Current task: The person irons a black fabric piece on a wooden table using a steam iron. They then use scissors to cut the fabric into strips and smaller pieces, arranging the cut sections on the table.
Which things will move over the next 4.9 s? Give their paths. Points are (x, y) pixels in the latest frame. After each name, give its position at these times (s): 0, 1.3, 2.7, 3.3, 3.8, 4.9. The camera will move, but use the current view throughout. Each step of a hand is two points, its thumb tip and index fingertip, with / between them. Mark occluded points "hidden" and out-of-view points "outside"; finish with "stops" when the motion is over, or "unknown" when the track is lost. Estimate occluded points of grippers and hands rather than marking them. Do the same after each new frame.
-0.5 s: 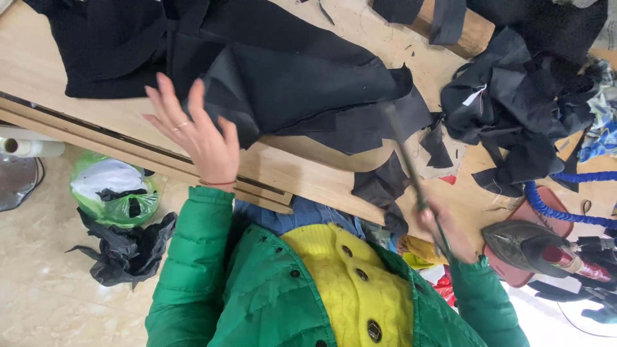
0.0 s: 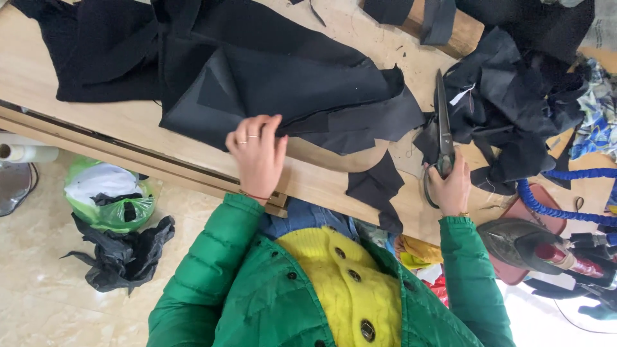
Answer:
large green-handled scissors: (443, 145) (457, 123) stops
large black fabric piece: (251, 82) (242, 68) (243, 110) (246, 95) (263, 106) (268, 91)
left hand: (285, 134)/(279, 117) (275, 127)/(273, 126) (320, 70)/(305, 64) (329, 100)/(337, 86) (304, 52)/(306, 73) (354, 140)/(364, 128)
right hand: (426, 165)/(455, 146) (397, 102)/(390, 95) (367, 177)/(368, 175) (392, 174)/(393, 171) (436, 102)/(439, 97) (332, 172)/(350, 129)

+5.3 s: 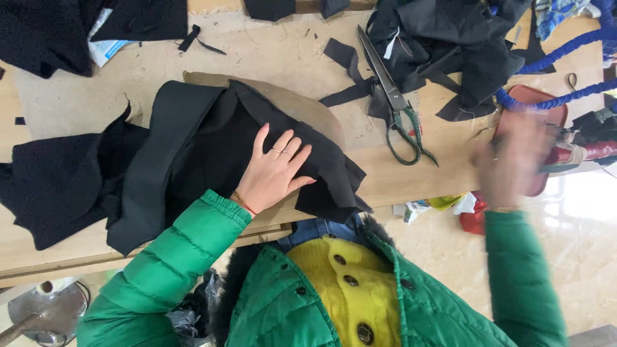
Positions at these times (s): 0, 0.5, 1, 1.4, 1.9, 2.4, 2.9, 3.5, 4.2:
large green-handled scissors: (396, 101) (395, 99) (420, 130) (408, 172) (380, 166) (374, 163) (369, 161) (369, 157) (383, 119)
left hand: (316, 179)/(308, 147) (332, 181)/(316, 160) (309, 138)/(311, 133) (309, 142)/(306, 144) (310, 138)/(307, 139) (307, 156)/(305, 147) (306, 155)/(302, 142) (306, 155)/(303, 141) (323, 170)/(307, 138)
right hand: (481, 148)/(506, 119) (404, 147)/(411, 124) (415, 165)/(443, 134) (402, 196)/(416, 163) (383, 188)/(393, 156) (377, 189)/(385, 155) (374, 185)/(380, 154) (374, 182)/(384, 151) (385, 146)/(402, 120)

